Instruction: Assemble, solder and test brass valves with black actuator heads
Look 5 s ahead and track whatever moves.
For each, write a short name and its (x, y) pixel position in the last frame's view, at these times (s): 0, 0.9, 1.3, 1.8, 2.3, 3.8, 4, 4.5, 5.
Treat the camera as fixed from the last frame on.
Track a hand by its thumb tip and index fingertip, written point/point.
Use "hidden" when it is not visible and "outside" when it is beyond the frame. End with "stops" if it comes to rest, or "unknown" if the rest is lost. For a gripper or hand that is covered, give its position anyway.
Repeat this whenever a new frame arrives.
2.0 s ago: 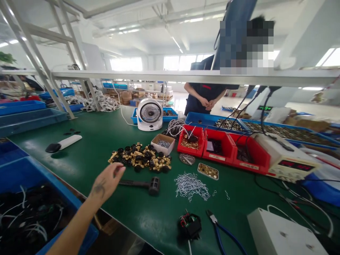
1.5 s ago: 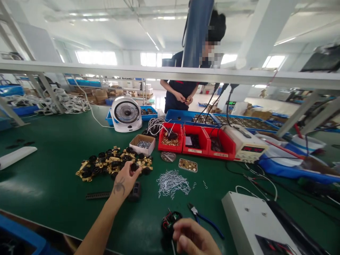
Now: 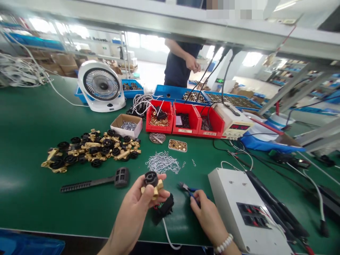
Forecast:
brass valve with black round cap: (152, 184) (153, 191) (163, 192) (162, 189) (164, 196) (158, 205) (157, 205) (167, 205) (153, 192)
blue-handled cutting pliers: (191, 193) (218, 206) (220, 221) (198, 206) (193, 209) (188, 210) (186, 212) (203, 196) (202, 203)
left hand: (154, 180)/(158, 175) (157, 190)/(161, 185) (163, 186)/(168, 184) (175, 194)/(168, 175) (179, 206)/(169, 183) (174, 206)/(165, 192) (174, 207)/(164, 191) (177, 219)/(167, 192) (161, 198)/(159, 179)
right hand: (190, 195)/(193, 199) (222, 207)/(204, 203) (207, 230)/(189, 201) (189, 195)/(174, 211) (183, 200)/(177, 234) (177, 205)/(176, 246) (177, 205)/(172, 238) (181, 191)/(171, 184) (194, 194)/(173, 200)

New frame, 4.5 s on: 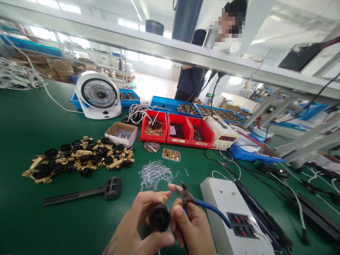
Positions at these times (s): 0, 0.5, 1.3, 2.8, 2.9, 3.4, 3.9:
brass valve with black round cap: (159, 215) (146, 201) (146, 216) (146, 200) (147, 201) (145, 203) (144, 207)
blue-handled cutting pliers: (193, 203) (193, 210) (175, 219) (177, 217) (175, 215) (174, 215) (175, 218)
left hand: (169, 228)/(159, 201) (154, 206)/(153, 187) (160, 218)/(155, 200) (158, 208)/(154, 184) (156, 209)/(151, 182) (159, 213)/(156, 188) (158, 211)/(153, 195)
right hand: (173, 199)/(163, 193) (185, 201)/(166, 209) (166, 213)/outside (169, 205)/(161, 244) (167, 205)/(160, 244) (165, 205)/(161, 247) (164, 208)/(156, 251)

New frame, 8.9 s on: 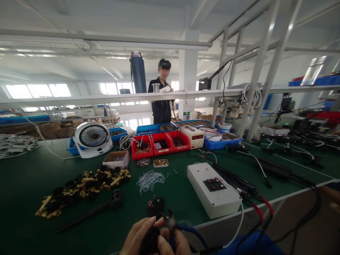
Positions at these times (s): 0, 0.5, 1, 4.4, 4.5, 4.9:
brass valve with black round cap: hidden hidden (143, 229) hidden (136, 230) (139, 228)
blue-handled cutting pliers: hidden hidden (181, 230) hidden (175, 241) (164, 237)

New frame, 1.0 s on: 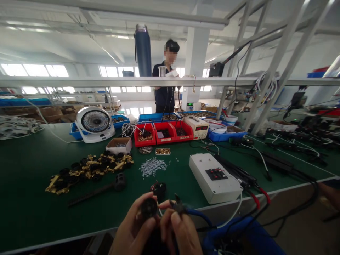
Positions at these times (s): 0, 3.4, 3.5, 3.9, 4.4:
brass valve with black round cap: (149, 209) hidden (142, 210) (146, 208) (141, 221)
blue-handled cutting pliers: (185, 212) hidden (181, 222) (169, 218) (165, 223)

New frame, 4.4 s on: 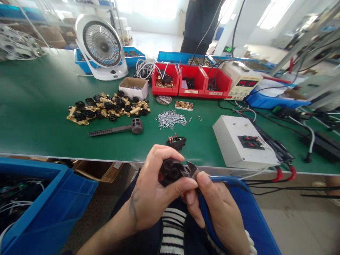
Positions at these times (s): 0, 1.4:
brass valve with black round cap: (172, 171) (186, 168)
blue-handled cutting pliers: (203, 181) (234, 175)
left hand: (193, 177)/(181, 159) (190, 172)/(196, 148)
right hand: (200, 170)/(187, 204) (203, 165)/(203, 179)

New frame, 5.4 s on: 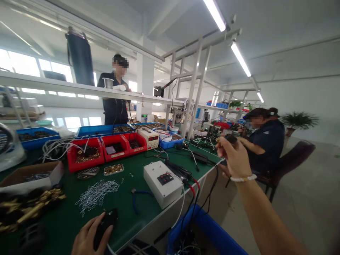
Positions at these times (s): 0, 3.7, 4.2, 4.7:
brass valve with black round cap: (229, 142) hidden hidden (125, 204)
black actuator head with white cable: hidden (106, 216) (106, 218) (104, 224)

